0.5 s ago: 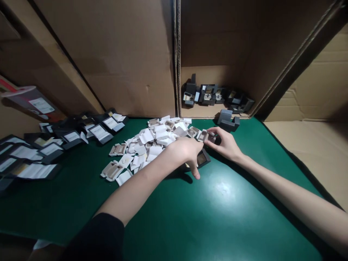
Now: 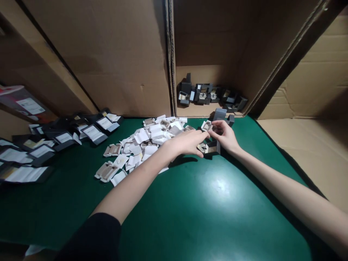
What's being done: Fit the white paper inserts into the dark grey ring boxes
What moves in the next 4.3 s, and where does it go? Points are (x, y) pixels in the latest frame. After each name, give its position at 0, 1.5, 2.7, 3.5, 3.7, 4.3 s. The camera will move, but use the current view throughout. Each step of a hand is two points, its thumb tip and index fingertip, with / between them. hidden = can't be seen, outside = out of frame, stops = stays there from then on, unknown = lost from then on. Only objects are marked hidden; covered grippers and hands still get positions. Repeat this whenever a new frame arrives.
dark grey ring box: (210, 148) (198, 144) (200, 144) (206, 149) stops
white paper insert: (207, 127) (204, 130) (210, 134) hidden hidden hidden
left hand: (202, 154)/(208, 138) (197, 135)/(204, 129) (205, 127)/(206, 128) (203, 134)/(209, 130) stops
right hand: (209, 131)/(212, 124) (211, 129)/(211, 129) (211, 132)/(209, 131) (208, 142)/(204, 145) (207, 142)/(204, 145) (209, 140)/(208, 140)

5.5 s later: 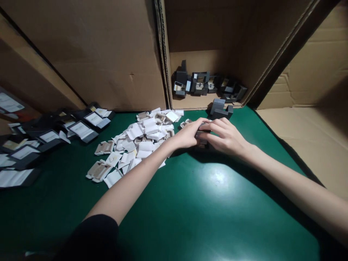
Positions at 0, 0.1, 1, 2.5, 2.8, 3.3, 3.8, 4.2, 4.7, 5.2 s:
dark grey ring box: (203, 138) (203, 138) (202, 139) (197, 138) (196, 136) (197, 136) (196, 137) (196, 136) (195, 131) (197, 131)
white paper insert: hidden hidden (201, 133) (196, 133) (196, 133) (196, 134) (196, 134) (196, 134) (194, 129) (196, 131)
white paper insert: hidden hidden hidden (208, 128) (209, 131) (212, 130) (214, 131) (214, 144) (210, 135) (211, 132)
left hand: (203, 142)/(213, 123) (202, 141)/(212, 123) (198, 139)/(206, 125) (197, 140)/(197, 125) (198, 140)/(197, 126) (198, 140)/(198, 125) (198, 140)/(198, 125) (197, 139)/(198, 124) (194, 132)/(196, 120) (194, 133)/(197, 122)
right hand: (205, 138)/(202, 138) (206, 138)/(203, 139) (210, 138)/(204, 139) (211, 133)/(207, 127) (213, 127)/(214, 130) (209, 137)/(206, 121) (209, 139)/(207, 129) (214, 148)/(215, 138) (210, 141)/(207, 133) (214, 138)/(208, 130)

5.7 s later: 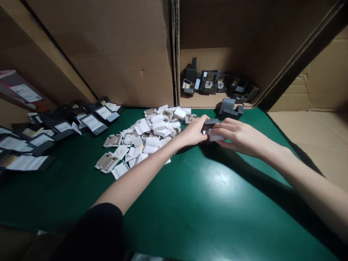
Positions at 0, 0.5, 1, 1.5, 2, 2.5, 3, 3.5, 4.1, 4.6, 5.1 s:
white paper insert: (216, 136) (215, 139) (213, 139) (214, 137) (210, 138) (209, 139) (212, 132) (207, 131) (211, 136) hidden hidden
left hand: (206, 136)/(210, 125) (206, 135)/(209, 127) (206, 134)/(211, 128) (206, 134)/(212, 127) (201, 132)/(203, 124) (205, 132)/(210, 131) (210, 133)/(213, 130) (206, 134)/(208, 132) (207, 138)/(208, 138) stops
right hand: (219, 140)/(211, 135) (219, 144)/(211, 138) (216, 144)/(206, 141) (216, 141)/(212, 135) (220, 137)/(211, 137) (214, 140)/(217, 138) (216, 137)/(218, 134) (215, 133)/(215, 136) (215, 137)/(217, 140) stops

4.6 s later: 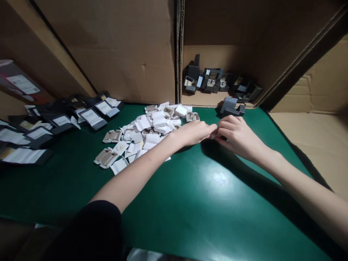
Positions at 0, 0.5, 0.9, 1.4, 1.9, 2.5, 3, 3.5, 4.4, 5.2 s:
dark grey ring box: hidden hidden hidden (224, 127) (221, 128) (221, 130) (219, 130) (218, 128) (210, 129) (212, 125)
white paper insert: hidden hidden hidden hidden (214, 135) (211, 138) (208, 140) (208, 137) (207, 130) (210, 132)
left hand: (208, 135)/(208, 134) (209, 137)/(209, 135) (214, 137)/(214, 138) (216, 137)/(215, 136) (217, 145)/(218, 135) (214, 144)/(214, 138) (212, 136)/(211, 139) (214, 132)/(212, 133) (203, 139)/(209, 129) (211, 148)/(211, 138)
right hand: (216, 135)/(217, 138) (215, 135)/(216, 139) (229, 135)/(219, 141) (225, 132)/(221, 121) (225, 132)/(218, 122) (223, 136)/(217, 125) (222, 136)/(214, 126) (222, 131)/(214, 123) (220, 129)/(216, 117) (220, 128)/(213, 117)

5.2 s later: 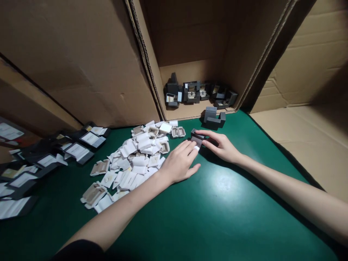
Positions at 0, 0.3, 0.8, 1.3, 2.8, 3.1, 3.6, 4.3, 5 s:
dark grey ring box: (197, 141) (197, 139) (211, 159) (206, 169) (218, 203) (221, 209) (215, 185) (192, 159) (191, 155)
white paper insert: (196, 147) (198, 148) (211, 167) hidden hidden hidden hidden (189, 157) hidden
white paper insert: hidden hidden hidden hidden hidden hidden (170, 167) (189, 139) (187, 145)
white paper insert: hidden hidden (164, 166) (164, 166) (153, 201) (151, 205) (160, 173) stops
left hand: (200, 164)/(199, 152) (199, 163)/(199, 152) (206, 177)/(215, 171) (211, 193)/(212, 186) (225, 246)/(220, 226) (226, 250)/(223, 233) (217, 218)/(223, 205) (186, 163)/(196, 154) (185, 163)/(196, 154)
right hand: (204, 143)/(196, 133) (208, 139)/(204, 126) (205, 143)/(200, 143) (170, 155)/(163, 149) (161, 204)/(160, 201) (160, 211)/(156, 216) (171, 173)/(170, 167) (189, 138)/(192, 137) (187, 144)/(189, 141)

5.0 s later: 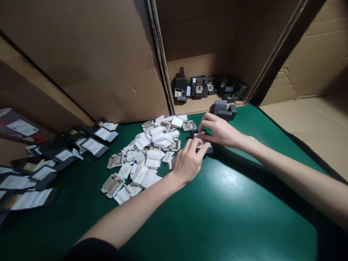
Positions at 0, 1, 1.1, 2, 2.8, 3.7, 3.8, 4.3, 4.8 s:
dark grey ring box: (204, 146) (206, 146) (206, 145) (177, 145) (103, 130) (127, 134) (126, 131) (121, 131) (115, 132)
white paper insert: hidden (202, 146) (202, 146) (182, 150) (105, 131) hidden hidden hidden hidden
white paper insert: (200, 136) (202, 138) (202, 137) (178, 138) (102, 124) hidden hidden hidden (115, 129)
dark grey ring box: (225, 112) (225, 112) (225, 112) (225, 112) (223, 116) (234, 110) (237, 108) (218, 129) (204, 138)
left hand: (198, 154)/(209, 145) (199, 154)/(211, 145) (198, 154)/(211, 145) (176, 130)/(181, 123) (98, 124)/(88, 113) (131, 130)/(133, 126) (133, 132)/(133, 130) (125, 133)/(127, 129) (159, 135)/(159, 128)
right hand: (200, 135)/(201, 132) (201, 133)/(201, 133) (201, 133)/(201, 133) (199, 138)/(194, 127) (218, 124)/(215, 110) (232, 109)/(241, 107) (231, 107)/(240, 106) (212, 138)/(218, 131) (198, 142)/(203, 140)

